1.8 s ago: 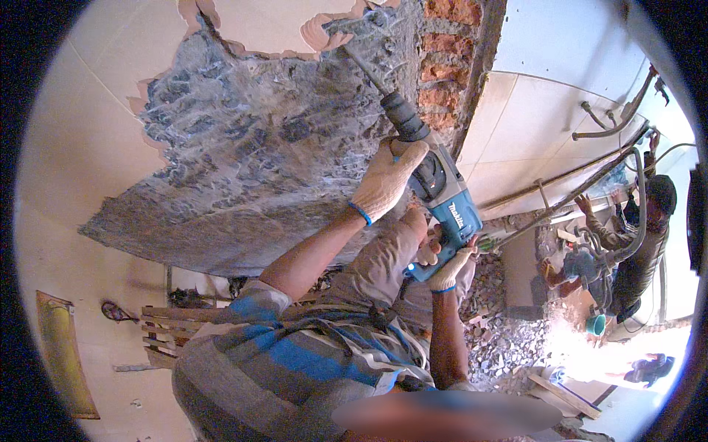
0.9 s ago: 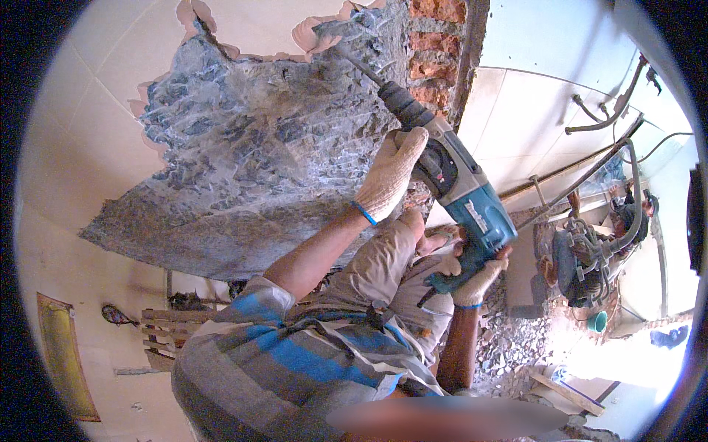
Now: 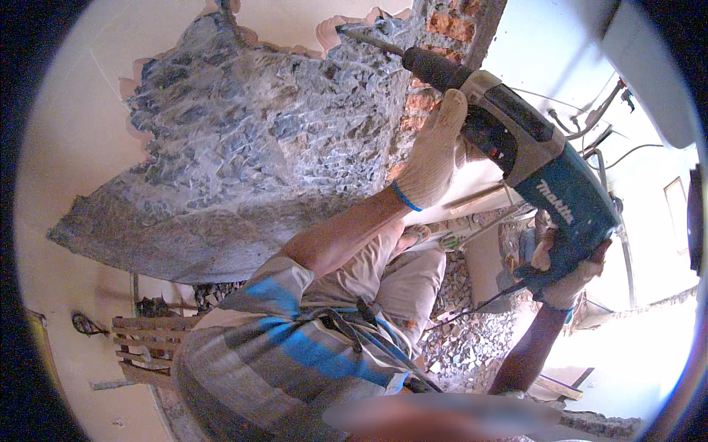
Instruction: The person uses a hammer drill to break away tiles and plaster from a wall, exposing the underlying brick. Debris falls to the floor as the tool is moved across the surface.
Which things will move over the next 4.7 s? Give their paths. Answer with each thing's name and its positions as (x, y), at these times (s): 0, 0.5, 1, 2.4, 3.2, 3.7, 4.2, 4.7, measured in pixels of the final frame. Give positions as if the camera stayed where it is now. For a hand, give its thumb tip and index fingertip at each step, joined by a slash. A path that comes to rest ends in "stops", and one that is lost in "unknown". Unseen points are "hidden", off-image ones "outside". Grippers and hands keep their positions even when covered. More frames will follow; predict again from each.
blue Makita hammer drill: (524, 141) (567, 91) (557, 66) (538, 61) (530, 75) (526, 76) (464, 83) (434, 210)
left hand: (450, 90)/(487, 94) (488, 53)/(508, 56) (497, 42)/(512, 46) (483, 38)/(504, 48) (472, 47)/(494, 55) (467, 49)/(486, 59) (374, 62)/(407, 66) (356, 162)/(395, 163)
right hand: (585, 240)/(584, 216) (649, 163)/(625, 144) (643, 127)/(615, 104) (618, 103)/(579, 107) (608, 112)/(567, 115) (605, 114)/(562, 119) (573, 113)/(522, 121) (528, 288)/(494, 264)

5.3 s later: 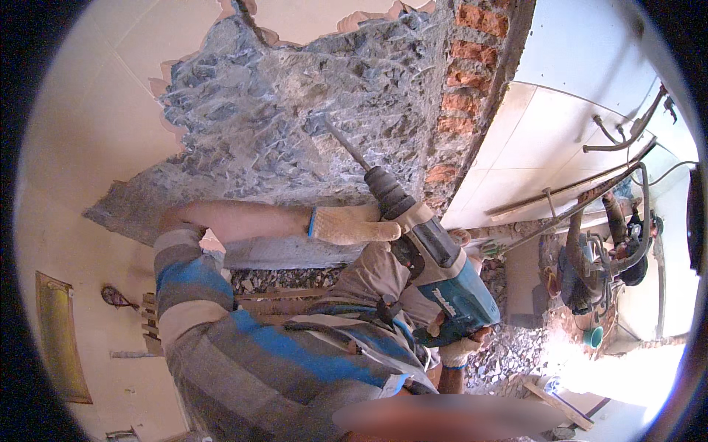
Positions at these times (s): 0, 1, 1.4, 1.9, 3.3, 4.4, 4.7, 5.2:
blue Makita hammer drill: (431, 254) (450, 202) (443, 187) (447, 171) (435, 158) (428, 151) (410, 156) (430, 195)
left hand: (392, 229)/(407, 219) (401, 143)/(412, 158) (386, 123)/(404, 134) (411, 119)/(408, 130) (404, 120)/(400, 126) (394, 116)/(391, 119) (385, 128)/(373, 129) (401, 156)/(395, 154)
right hand: (483, 328)/(461, 307) (522, 303)/(488, 267) (511, 279)/(470, 248) (508, 246)/(471, 228) (489, 214)/(455, 203) (483, 200)/(444, 197) (469, 211)/(430, 203) (485, 259)/(432, 241)

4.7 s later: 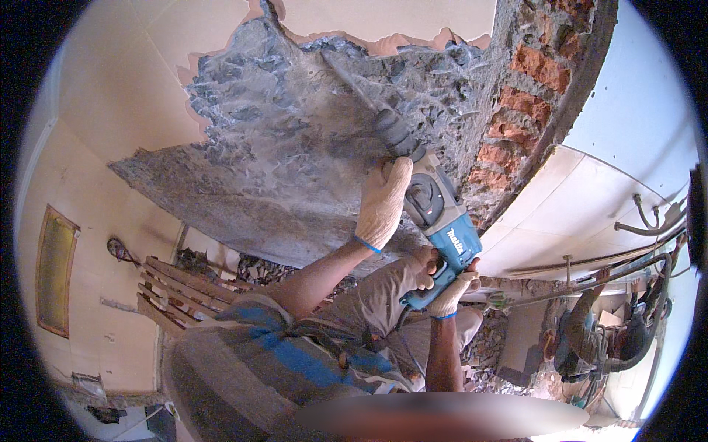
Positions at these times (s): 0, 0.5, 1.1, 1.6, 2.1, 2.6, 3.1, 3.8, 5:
blue Makita hammer drill: (434, 199) (443, 247) (473, 288) (483, 280) (469, 290) (413, 256) (391, 251) (376, 249) (419, 225)
left hand: (411, 169)/(400, 164) (421, 203)/(416, 197) (450, 226)/(467, 222) (448, 174)/(508, 212) (401, 172)/(473, 206) (348, 163)/(410, 186) (299, 198)/(400, 193) (291, 191)/(395, 188) (346, 177)/(405, 165)
right hand: (482, 267)/(445, 249) (482, 324)/(435, 291) (476, 398)/(447, 350) (463, 396)/(460, 350) (420, 385)/(440, 341) (389, 368)/(418, 337) (388, 351)/(404, 333) (376, 361)/(400, 326) (437, 352)/(438, 301)

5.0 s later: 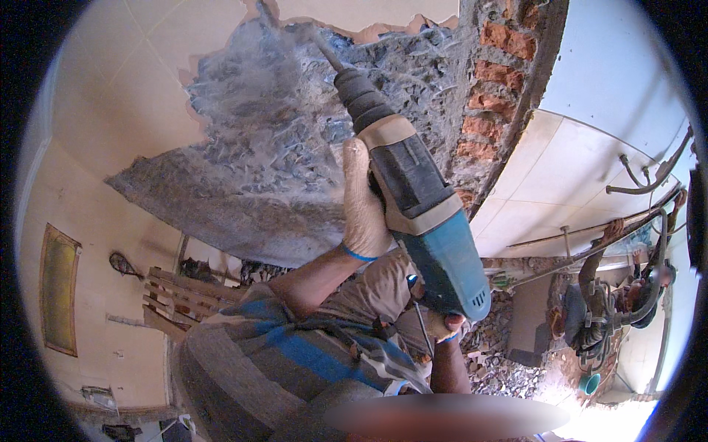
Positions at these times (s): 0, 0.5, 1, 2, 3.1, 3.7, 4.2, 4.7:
blue Makita hammer drill: (414, 193) (407, 226) (423, 223) (447, 190) (423, 214) (440, 172) (433, 172) (440, 218)
left hand: (342, 149)/(394, 136) (351, 179)/(398, 175) (357, 177)/(410, 175) (386, 134)/(423, 129) (356, 154)/(403, 150) (409, 138)/(409, 143) (396, 134)/(412, 141) (398, 166)/(430, 174)
right hand: (445, 321)/(440, 273) (405, 335)/(427, 297) (440, 346)/(440, 303) (500, 308)/(460, 278) (454, 336)/(439, 285) (497, 251)/(450, 234) (490, 248)/(442, 235) (486, 310)/(457, 277)

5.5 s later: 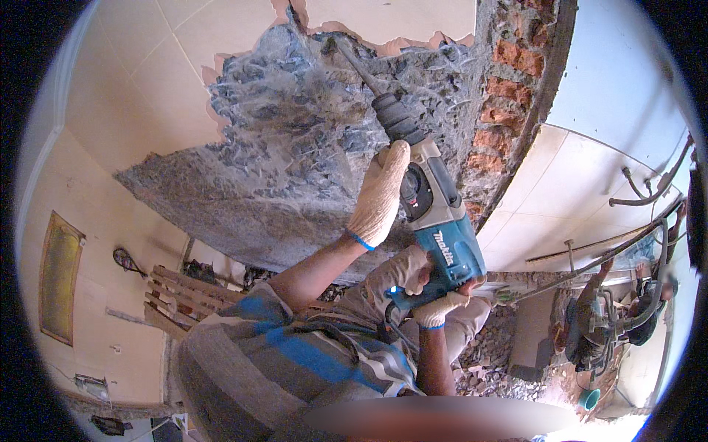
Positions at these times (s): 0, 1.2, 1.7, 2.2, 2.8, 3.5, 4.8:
blue Makita hammer drill: (434, 194) (420, 175) (415, 172) (408, 164) (404, 177) (395, 146) (381, 122)
left hand: (400, 147)/(408, 154) (407, 144)/(388, 149) (401, 142)/(388, 150) (391, 132)/(371, 141) (368, 142)/(374, 146) (339, 110)/(345, 102) (295, 91)/(335, 88)
right hand: (487, 288)/(429, 263) (471, 247)/(418, 232) (469, 245)/(415, 231) (461, 232)/(410, 225) (468, 271)/(405, 248) (484, 238)/(421, 219) (514, 228)/(460, 203)

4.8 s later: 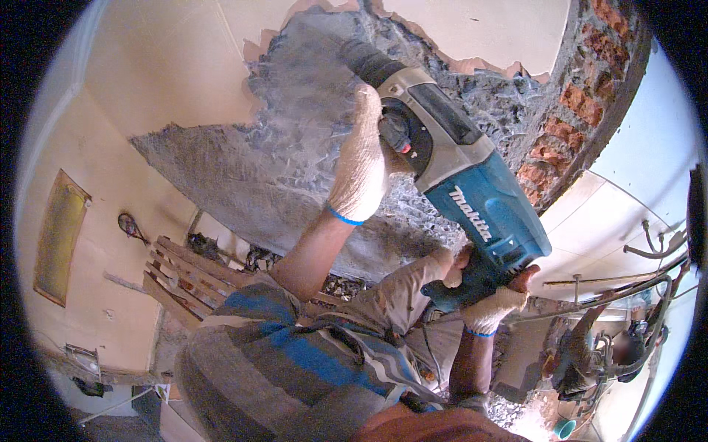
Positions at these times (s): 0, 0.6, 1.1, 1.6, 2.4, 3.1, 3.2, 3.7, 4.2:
blue Makita hammer drill: (442, 141) (454, 120) (443, 114) (430, 111) (412, 107) (377, 98) (366, 95) (354, 95) (388, 181)
left hand: (359, 90)/(398, 94) (369, 74)/(412, 88) (363, 60)/(406, 75) (340, 64)/(376, 78) (325, 63)/(351, 74) (279, 56)/(320, 53) (270, 57)/(315, 50) (254, 61)/(306, 40) (315, 130)/(352, 132)
right hand: (544, 268)/(497, 234) (564, 249)/(516, 223) (560, 225)/(495, 206) (548, 219)/(476, 200) (537, 213)/(460, 194) (526, 237)/(451, 207) (520, 243)/(444, 209) (503, 257)/(421, 220) (465, 311)/(399, 275)

